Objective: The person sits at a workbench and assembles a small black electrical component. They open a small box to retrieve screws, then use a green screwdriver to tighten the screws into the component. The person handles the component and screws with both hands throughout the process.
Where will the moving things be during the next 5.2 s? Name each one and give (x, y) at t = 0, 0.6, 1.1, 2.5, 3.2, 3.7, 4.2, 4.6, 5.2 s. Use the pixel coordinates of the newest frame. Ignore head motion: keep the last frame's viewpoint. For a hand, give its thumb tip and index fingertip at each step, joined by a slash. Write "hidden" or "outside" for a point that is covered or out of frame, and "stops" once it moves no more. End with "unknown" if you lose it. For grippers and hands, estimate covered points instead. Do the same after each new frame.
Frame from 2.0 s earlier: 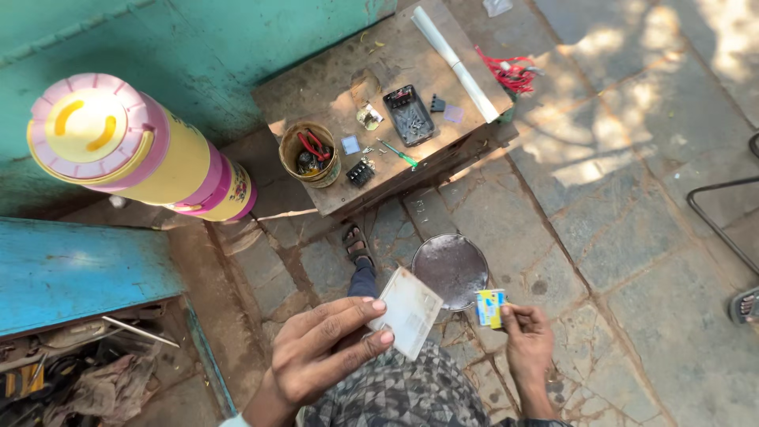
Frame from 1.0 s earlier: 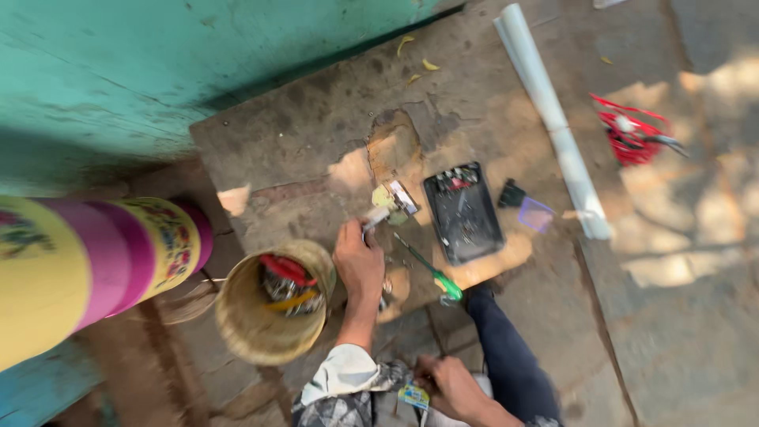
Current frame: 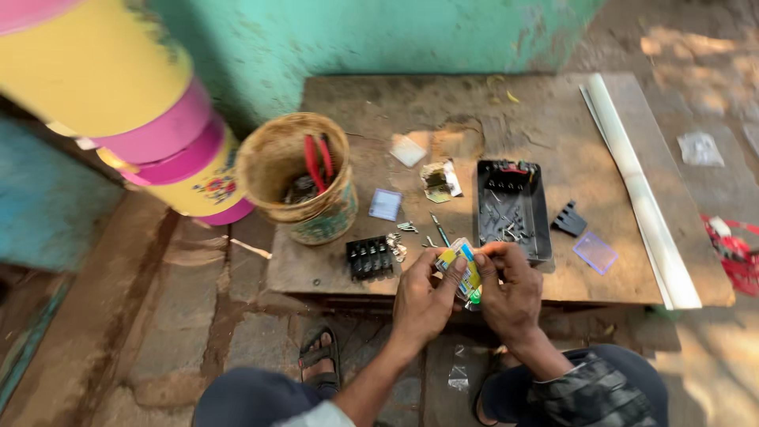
small screw box with blue and yellow label: (460, 266) (433, 267) (425, 255) (435, 279) (430, 289) (412, 291) (413, 294) (425, 304) (458, 324)
yellow label strip: hidden hidden hidden (451, 258) (447, 271) (521, 222) (439, 282) (452, 279) (564, 201)
left hand: (461, 259)/(458, 255) (423, 261)/(433, 262) (407, 245)/(422, 243) (423, 277)/(430, 264) (418, 266)/(428, 261) (392, 263)/(427, 258) (393, 266)/(428, 261) (416, 272)/(447, 262) (480, 340)/(460, 299)
right hand: (481, 254)/(485, 251) (477, 241)/(473, 243) (460, 260)/(454, 261) (476, 242)/(470, 241) (434, 282)/(437, 289) (523, 217)/(521, 228) (437, 297)/(435, 273) (456, 283)/(452, 270) (570, 208)/(567, 194)

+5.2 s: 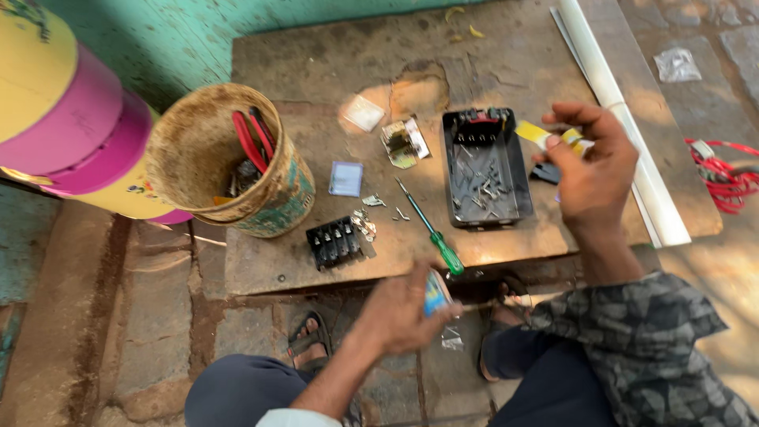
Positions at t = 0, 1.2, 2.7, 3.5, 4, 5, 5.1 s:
small screw box with blue and yellow label: (435, 294) (480, 208) (494, 207) (486, 217) (485, 223) (496, 190) (498, 189)
left hand: (460, 310)/(436, 265) (491, 229)/(485, 189) (511, 220)/(501, 188) (489, 239)/(487, 196) (471, 239)/(467, 221) (477, 199)/(470, 191) (481, 198)/(472, 190)
right hand: (558, 146)/(555, 129) (526, 118)/(541, 137) (498, 192)/(503, 195) (497, 205)/(501, 204) (506, 224)/(514, 213) (522, 179)/(490, 180) (519, 174)/(490, 184)

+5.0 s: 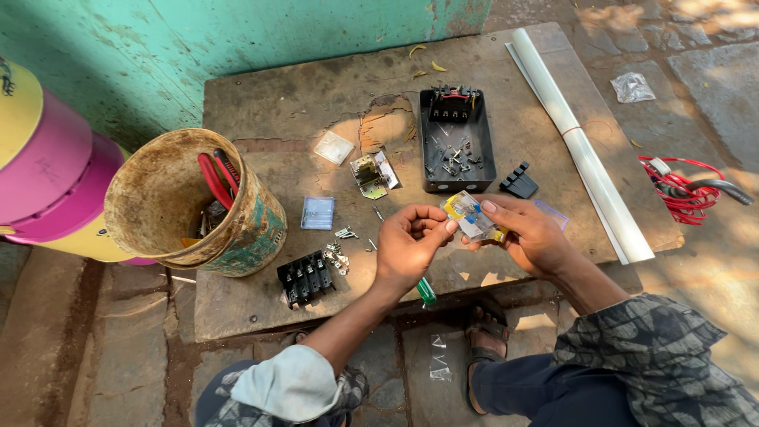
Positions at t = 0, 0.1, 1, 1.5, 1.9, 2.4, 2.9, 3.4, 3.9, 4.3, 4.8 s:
small screw box with blue and yellow label: (470, 216) (473, 214) (450, 233) (453, 231) (440, 234) (430, 237) (456, 238) (463, 243) (469, 245) (472, 243) (473, 239)
left hand: (452, 226)/(446, 218) (456, 224)/(448, 217) (446, 235)/(443, 215) (452, 244)/(444, 213) (435, 247)/(430, 220) (427, 246)/(421, 219) (461, 261)/(453, 219) (463, 262)/(455, 219) (461, 266)/(463, 221) (478, 270)/(459, 223) (475, 262)/(469, 218)
right hand: (492, 204)/(463, 206) (491, 200)/(465, 209) (464, 355)/(455, 346) (455, 360)/(459, 361) (460, 381)/(464, 379) (454, 379)/(456, 377) (493, 350)/(488, 343) (520, 235)/(508, 217) (568, 188)/(570, 188) (550, 213)/(553, 201) (484, 237)/(480, 219)

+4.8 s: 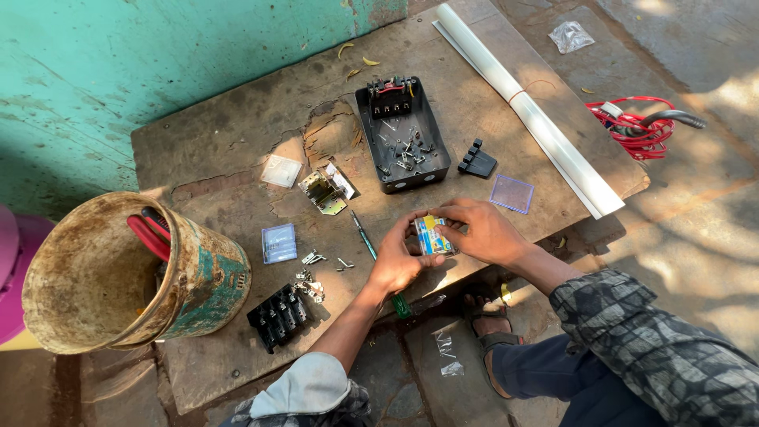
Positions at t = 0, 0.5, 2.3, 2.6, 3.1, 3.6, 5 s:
small screw box with blue and yellow label: (433, 235) (437, 238) (415, 241) (394, 234) (417, 229) (430, 226) (450, 184)
left hand: (441, 258)/(425, 214) (438, 249)/(427, 215) (411, 253)/(421, 222) (399, 242)/(399, 216) (407, 225)/(408, 211) (406, 223)/(409, 207) (424, 220)/(423, 202)
right hand: (442, 232)/(435, 213) (436, 234)/(433, 222) (440, 236)/(437, 227) (444, 197)/(442, 195) (425, 251)/(420, 201) (452, 243)/(441, 199) (473, 178)/(474, 166)

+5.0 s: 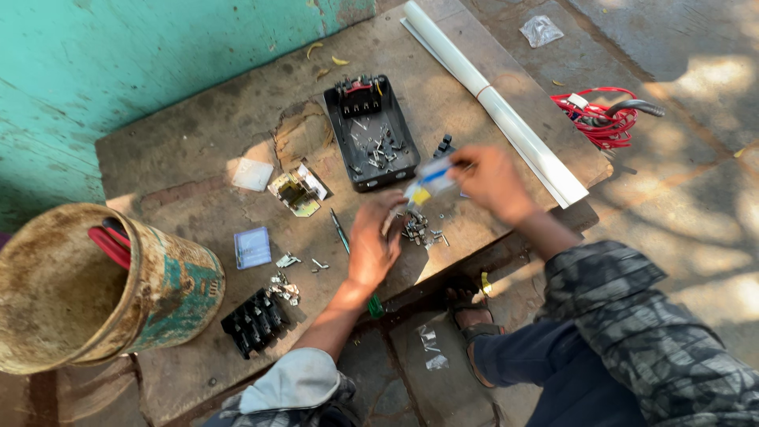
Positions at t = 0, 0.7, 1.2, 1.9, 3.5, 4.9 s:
small screw box with blue and yellow label: (432, 180) (494, 147) hidden hidden (500, 156) (500, 156)
left hand: (405, 216)/(403, 198) (408, 395)/(413, 383) outside unknown
right hand: (452, 172)/(453, 161) (498, 146)/(510, 128) (406, 341)/(394, 322) (424, 337)/(415, 324) (405, 268)/(407, 264) (450, 207)/(453, 200)

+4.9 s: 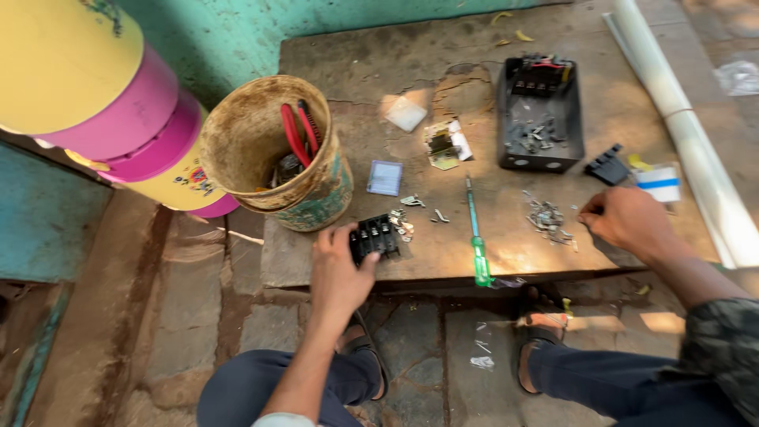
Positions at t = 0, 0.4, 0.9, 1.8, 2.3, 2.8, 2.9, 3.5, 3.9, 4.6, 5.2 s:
black terminal block component: (372, 240) (377, 243) (415, 262) (394, 241) (364, 290) (425, 283) (428, 284) (436, 306) (427, 308) (411, 309) (413, 305)
green screwdriver: (477, 234) (477, 234) (477, 234) (538, 190) (470, 236) (500, 256) (501, 258) (493, 269) (477, 274) (444, 272) (450, 264)
left hand: (375, 255)/(351, 223) (391, 264)/(365, 214) (383, 244)/(428, 246) (373, 222)/(405, 230) (346, 268)/(375, 260) (407, 263)/(436, 257) (412, 266)/(439, 260) (435, 286)/(443, 279) (432, 292)/(430, 282) (402, 285)/(407, 277) (403, 281)/(409, 272)
right hand: (581, 218)/(585, 214) (543, 228)/(546, 217) (497, 260)/(464, 243) (580, 176)/(610, 153) (469, 227)/(470, 201) (461, 258)/(452, 252) (461, 262)/(451, 251) (457, 276)/(447, 270) (448, 284)/(439, 275) (429, 281)/(426, 274) (426, 281)/(442, 291)

